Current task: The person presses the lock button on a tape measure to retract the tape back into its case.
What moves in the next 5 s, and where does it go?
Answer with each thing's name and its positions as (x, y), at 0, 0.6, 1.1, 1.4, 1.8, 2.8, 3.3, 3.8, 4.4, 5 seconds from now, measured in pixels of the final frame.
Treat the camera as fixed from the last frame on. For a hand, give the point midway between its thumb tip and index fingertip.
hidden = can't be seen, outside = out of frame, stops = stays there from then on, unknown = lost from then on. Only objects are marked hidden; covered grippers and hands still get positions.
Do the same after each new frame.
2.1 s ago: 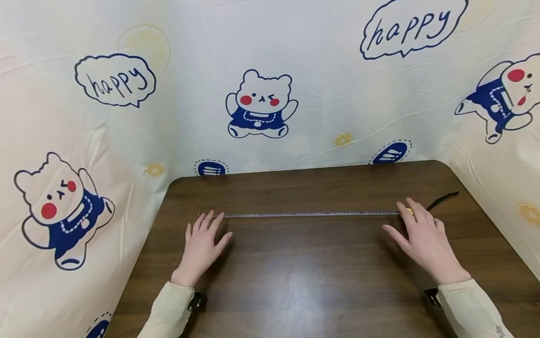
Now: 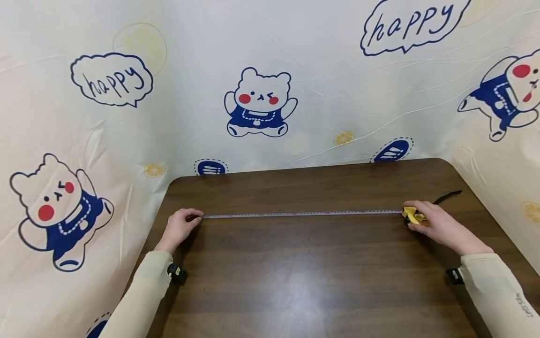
yellow and black tape measure: (414, 217) (415, 218) (416, 216) (419, 216) (419, 217) (412, 218) (408, 219) (406, 221) (404, 221) (402, 223)
left hand: (193, 217) (190, 223) (188, 225) (189, 226) (188, 227) (191, 224) (193, 225) (196, 225) stops
right hand: (400, 217) (401, 225) (403, 225) (407, 226) (408, 227) (399, 220) (397, 220) (395, 221) (392, 222) (389, 223)

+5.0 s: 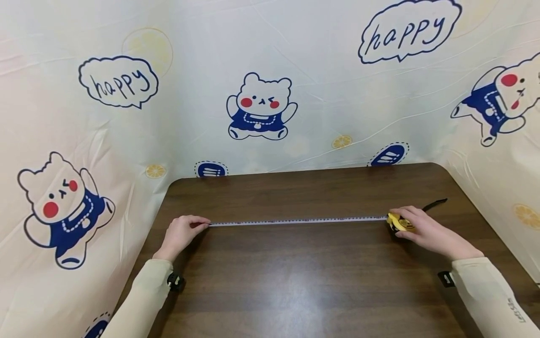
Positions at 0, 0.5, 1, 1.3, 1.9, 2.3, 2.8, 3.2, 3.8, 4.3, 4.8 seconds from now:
yellow and black tape measure: (398, 223) (397, 225) (394, 225) (393, 226) (391, 226) (389, 226) (387, 227) (386, 227) (383, 229) (379, 229) (376, 229)
left hand: (200, 225) (201, 225) (206, 225) (207, 225) (210, 225) (210, 225) (213, 225) stops
right hand: (386, 224) (385, 226) (381, 226) (381, 227) (379, 228) (377, 228) (374, 228) (373, 228) (370, 229) (366, 229) (363, 230)

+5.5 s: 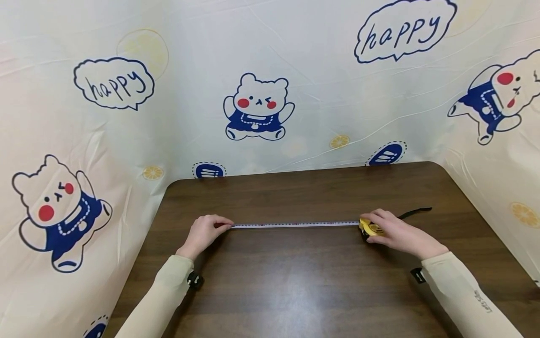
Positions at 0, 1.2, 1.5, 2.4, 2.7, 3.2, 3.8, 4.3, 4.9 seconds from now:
yellow and black tape measure: (370, 229) (366, 230) (365, 230) (362, 232) (361, 232) (360, 232) (357, 232) (354, 231) (348, 232)
left hand: (223, 226) (235, 228) (237, 228) (240, 229) (240, 229) (242, 228) (244, 227) (247, 228) (252, 228)
right hand: (357, 230) (353, 231) (352, 231) (348, 232) (347, 232) (346, 232) (344, 232) (341, 232) (336, 233)

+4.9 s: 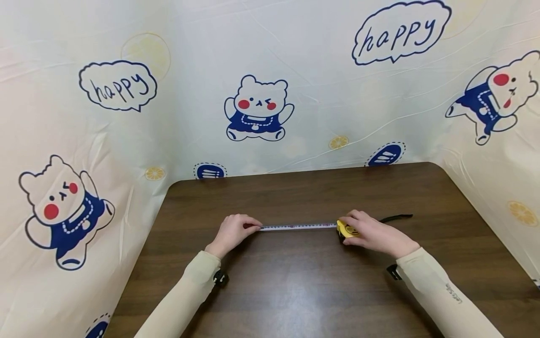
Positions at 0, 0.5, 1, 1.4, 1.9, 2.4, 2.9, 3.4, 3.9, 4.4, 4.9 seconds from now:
yellow and black tape measure: (348, 231) (342, 232) (338, 233) (335, 233) (332, 233) (329, 234) (327, 234) (324, 234) (321, 235) (318, 237) (317, 238)
left hand: (253, 228) (257, 228) (262, 229) (266, 230) (269, 229) (273, 229) (279, 229) (286, 230) (291, 230) (296, 230) (298, 231)
right hand: (335, 232) (329, 233) (325, 234) (323, 234) (320, 235) (317, 234) (314, 234) (311, 235) (308, 237) (305, 238) (304, 240)

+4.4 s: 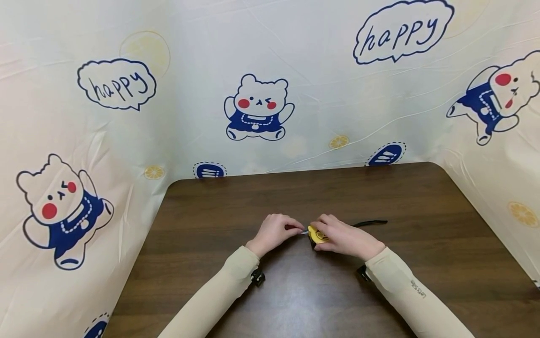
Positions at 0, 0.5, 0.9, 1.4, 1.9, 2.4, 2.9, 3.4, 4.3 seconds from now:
yellow and black tape measure: (318, 237) (317, 238) (316, 239) (322, 237) (332, 233) (341, 229) (348, 219) (346, 205) (341, 194)
left hand: (296, 230) (298, 231) (299, 231) (291, 231) (278, 231) (266, 233) (250, 234) (242, 235) (242, 236)

